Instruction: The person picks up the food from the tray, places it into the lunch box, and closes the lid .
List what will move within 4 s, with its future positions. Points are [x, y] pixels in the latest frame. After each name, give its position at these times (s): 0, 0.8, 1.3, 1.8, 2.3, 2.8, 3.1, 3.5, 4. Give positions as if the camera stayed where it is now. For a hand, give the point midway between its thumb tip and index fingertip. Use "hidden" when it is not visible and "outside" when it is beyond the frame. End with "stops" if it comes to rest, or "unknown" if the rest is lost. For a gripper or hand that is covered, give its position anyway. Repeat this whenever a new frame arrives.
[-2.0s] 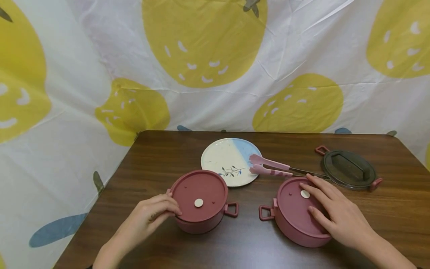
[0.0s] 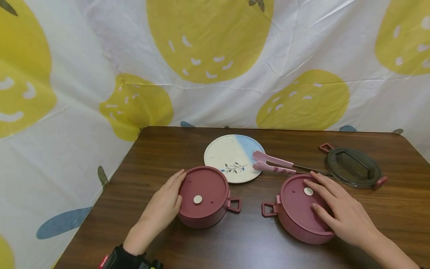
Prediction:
left hand: [182, 178] [182, 175] [193, 176] [192, 176] [194, 176] [194, 177] [194, 176] [194, 177] [196, 174]

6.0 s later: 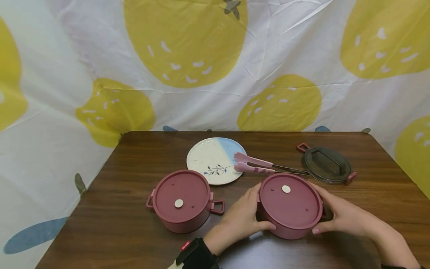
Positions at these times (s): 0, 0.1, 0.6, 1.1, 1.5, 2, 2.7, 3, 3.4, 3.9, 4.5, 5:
maroon lunch box tier with inner lid: [290, 205] [291, 206] [287, 202] [259, 186] [207, 180] [178, 184] [178, 188] stops
left hand: [261, 198] [262, 198] [259, 194] [231, 181] [182, 176] [155, 178] [155, 181] [153, 183] [154, 183] stops
right hand: [296, 198] [296, 199] [295, 195] [271, 181] [223, 177] [195, 180] [197, 184] [208, 191] stops

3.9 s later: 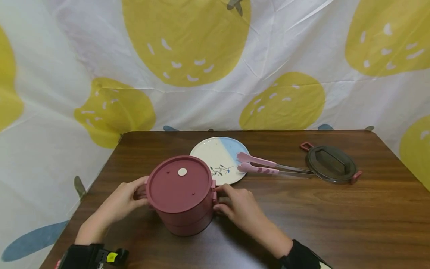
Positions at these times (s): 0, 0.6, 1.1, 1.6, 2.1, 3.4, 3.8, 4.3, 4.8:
right hand: [211, 195] [210, 194] [209, 194] [208, 180] [205, 179] [288, 135] [318, 137] [326, 156] [324, 149]

